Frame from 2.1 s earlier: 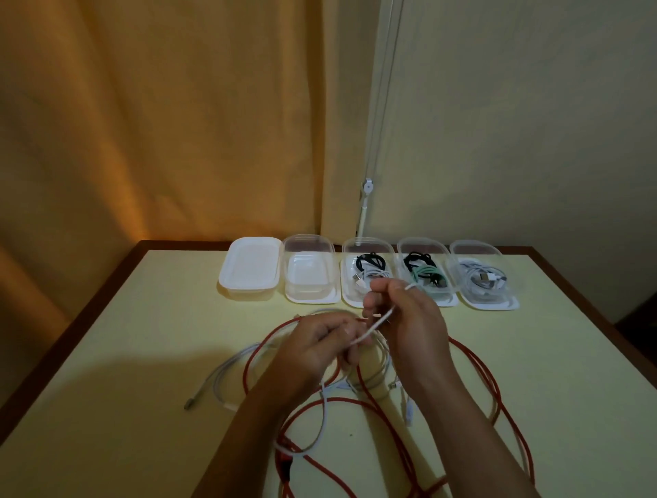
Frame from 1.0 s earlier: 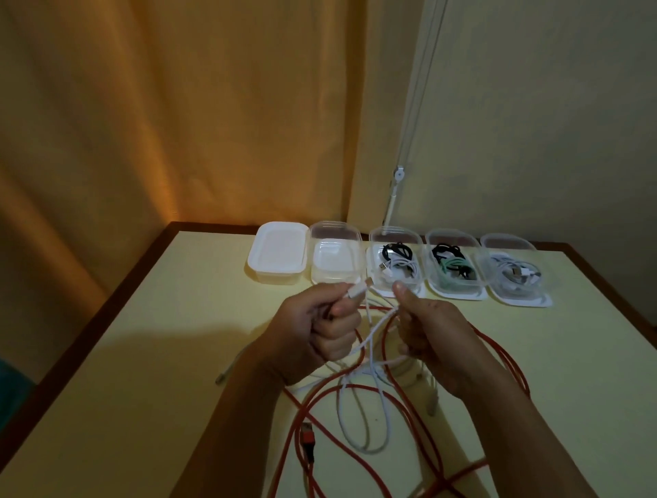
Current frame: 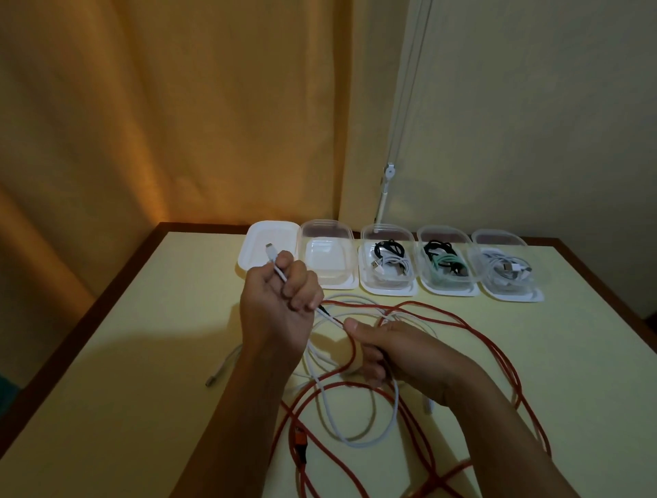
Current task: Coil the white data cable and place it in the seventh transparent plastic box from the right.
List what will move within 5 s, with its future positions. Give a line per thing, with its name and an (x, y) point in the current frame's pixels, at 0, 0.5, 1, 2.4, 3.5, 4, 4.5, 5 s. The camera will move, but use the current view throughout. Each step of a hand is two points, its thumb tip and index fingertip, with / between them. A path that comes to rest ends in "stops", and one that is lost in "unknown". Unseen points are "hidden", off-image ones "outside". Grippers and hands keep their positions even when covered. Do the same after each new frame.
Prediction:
white data cable: (328, 318) (382, 310) (339, 296) (328, 294) (329, 296) (322, 299) (325, 293) (337, 292)
left hand: (281, 263)/(288, 268) (350, 316)/(344, 331) (316, 273)/(333, 298) (318, 269)/(343, 293) (344, 285)/(341, 318) (304, 264)/(316, 277) (318, 270)/(345, 274) (329, 277)/(356, 270)
right hand: (341, 320)/(375, 357) (418, 267)/(396, 300) (365, 306)/(353, 335) (348, 305)/(338, 340) (375, 277)/(370, 288) (347, 305)/(354, 343) (339, 298)/(337, 280) (344, 295)/(336, 293)

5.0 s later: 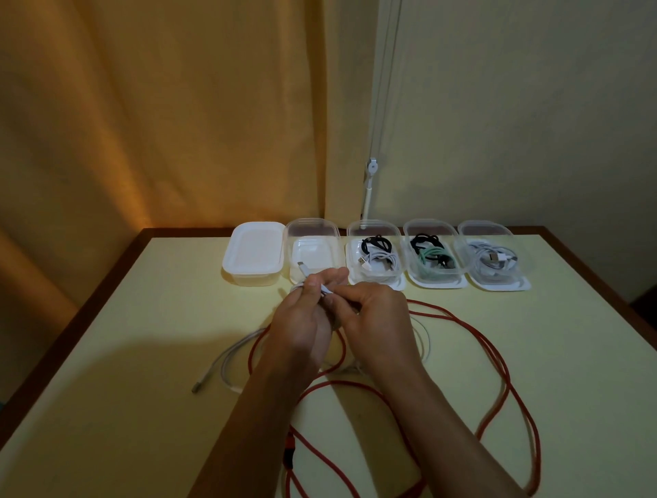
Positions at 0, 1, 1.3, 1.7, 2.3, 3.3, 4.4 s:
white data cable: (320, 291) (336, 281) (338, 273) (362, 272) (343, 313) (346, 316) (336, 301)
left hand: (312, 276)/(339, 268) (339, 282)/(359, 276) (339, 270)/(362, 263) (323, 267)/(350, 267) (335, 305)/(333, 312) (330, 286)/(333, 313) (325, 281)/(328, 291)
right hand: (327, 293)/(319, 292) (349, 281)/(339, 287) (353, 277)/(348, 269) (371, 273)/(371, 261) (352, 295)/(344, 283) (365, 285)/(349, 277) (347, 303)/(343, 273)

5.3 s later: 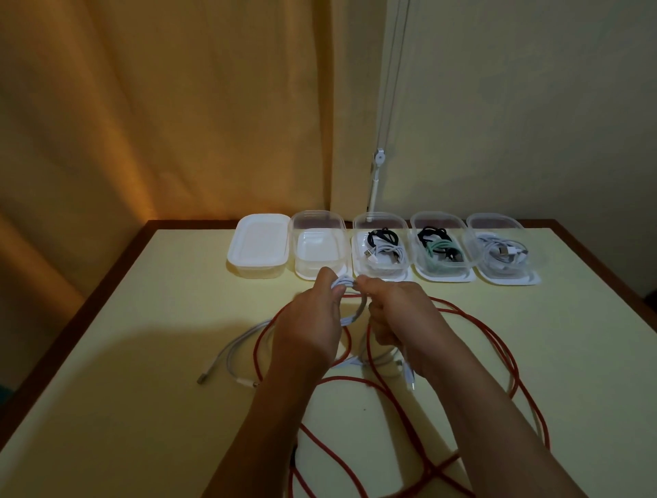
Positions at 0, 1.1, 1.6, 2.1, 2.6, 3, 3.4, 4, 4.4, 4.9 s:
white data cable: (347, 299) (342, 294) (343, 292) (342, 292) (337, 281) (347, 279) (345, 279) (342, 282) (346, 284) (328, 290)
left hand: (339, 281)/(336, 281) (325, 273)/(337, 285) (325, 276)/(335, 277) (322, 275)/(332, 281) (321, 271)/(328, 278) (333, 276)/(344, 279) (326, 276)/(335, 280) (319, 278)/(333, 282) (329, 280)/(339, 284) (309, 280)/(321, 279)
right hand: (356, 280)/(370, 304) (356, 286)/(343, 297) (356, 277)/(344, 287) (349, 287)/(342, 285) (359, 287)/(360, 312) (362, 289)/(353, 290) (360, 278)/(347, 284) (363, 284)/(347, 285) (369, 273)/(361, 273) (351, 287)/(344, 296)

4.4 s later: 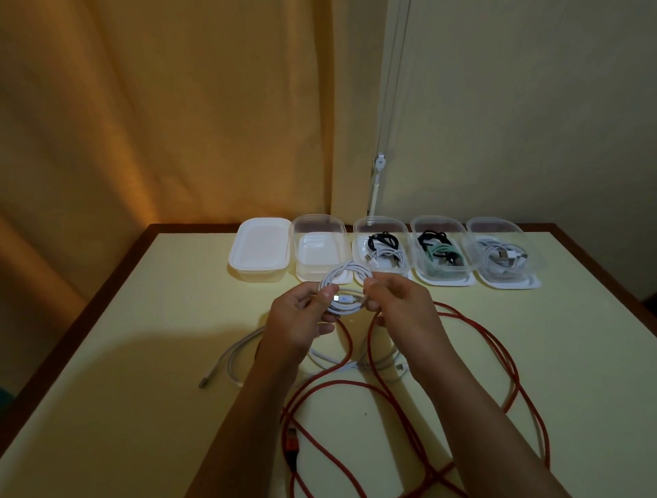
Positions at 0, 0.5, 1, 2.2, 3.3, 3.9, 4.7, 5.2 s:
white data cable: (346, 287) (333, 293) (322, 280) (337, 288) hidden (308, 243) (315, 251) (315, 251)
long white data cable: (237, 350) (237, 350) (237, 350) (237, 350) (237, 350) (237, 350) (265, 353) (268, 349)
left hand: (329, 284)/(340, 288) (310, 284)/(322, 283) (302, 278)/(310, 278) (315, 283)/(316, 289) (258, 237)/(277, 236) (247, 271)/(264, 270) (245, 325)/(254, 324) (231, 328)/(238, 330)
right hand: (369, 277)/(362, 277) (351, 291)/(345, 300) (330, 288)/(344, 278) (337, 294)/(334, 289) (320, 234)/(318, 241) (313, 245)/(320, 265) (301, 338)/(295, 325) (314, 333)/(305, 319)

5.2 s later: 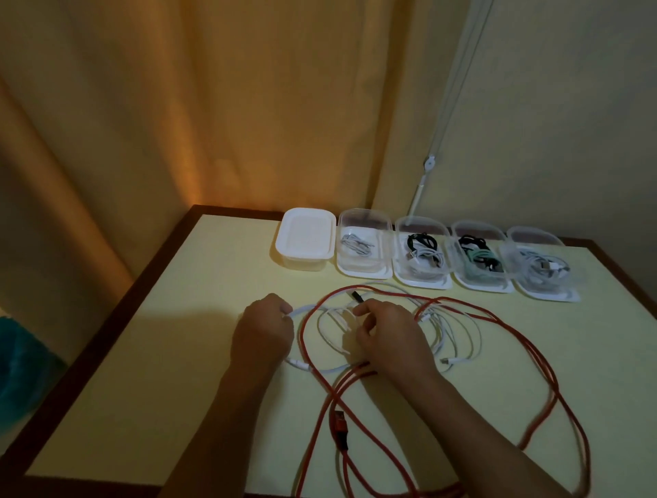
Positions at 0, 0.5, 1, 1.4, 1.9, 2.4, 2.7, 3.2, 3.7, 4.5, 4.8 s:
long white data cable: (313, 334) (314, 308) (343, 285) (423, 160) outside hidden (498, 268) (501, 360) (459, 366) (438, 341) (418, 333)
red cable: (375, 385) (375, 385) (412, 369) (430, 382) (428, 374) (484, 405) stops
left hand: (281, 310)/(286, 312) (276, 272)/(282, 263) (288, 229)/(299, 230) (288, 30)/(307, 41) outside outside (312, 149)/(327, 154) (369, 278)/(384, 281) (404, 276)/(422, 298) (407, 295)/(404, 340) (344, 254)/(353, 279)
right hand: (362, 322)/(351, 308) (366, 312)/(360, 306) (335, 311)/(334, 293) (379, 297)/(371, 281) (406, 314)/(393, 302) (483, 199)/(469, 227) (510, 316)/(500, 328) (410, 309)/(396, 322) (401, 313)/(385, 318) (432, 292)/(423, 290) (401, 316)/(385, 322)

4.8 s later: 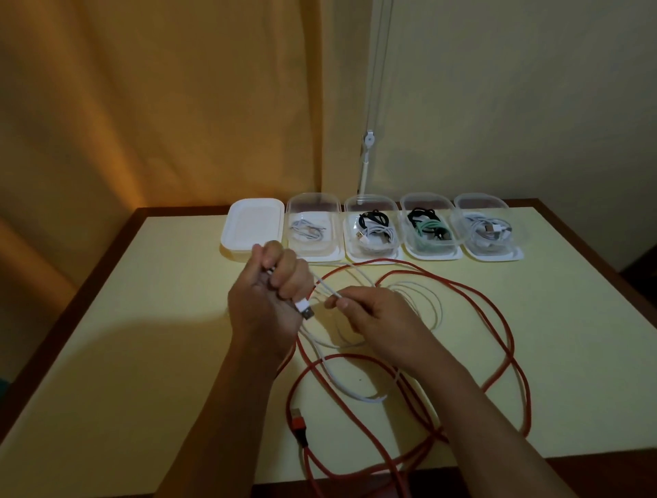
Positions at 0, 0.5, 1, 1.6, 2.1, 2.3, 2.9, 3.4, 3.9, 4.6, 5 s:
long white data cable: (318, 313) (316, 311) (333, 303) (309, 292) (330, 296) (331, 283) (326, 193) (279, 37) (353, 153) (252, 131) (321, 186)
left hand: (269, 242)/(276, 267) (311, 271)/(325, 294) (317, 251)/(309, 290) (311, 261)/(323, 267) (347, 279)/(341, 304) (331, 267)/(327, 295) (336, 132)/(346, 154) (305, 26)/(316, 59) (361, 97)/(331, 144) (270, 114)/(288, 133) (318, 141)/(336, 199)
right hand: (340, 297)/(326, 305) (336, 290)/(332, 283) (349, 273)/(338, 287) (331, 296)/(320, 293) (348, 279)/(342, 274) (354, 267)/(342, 255) (342, 197)/(329, 210) (346, 147)/(330, 171) (359, 108)/(373, 129) (341, 189)/(333, 213) (331, 170)/(338, 164)

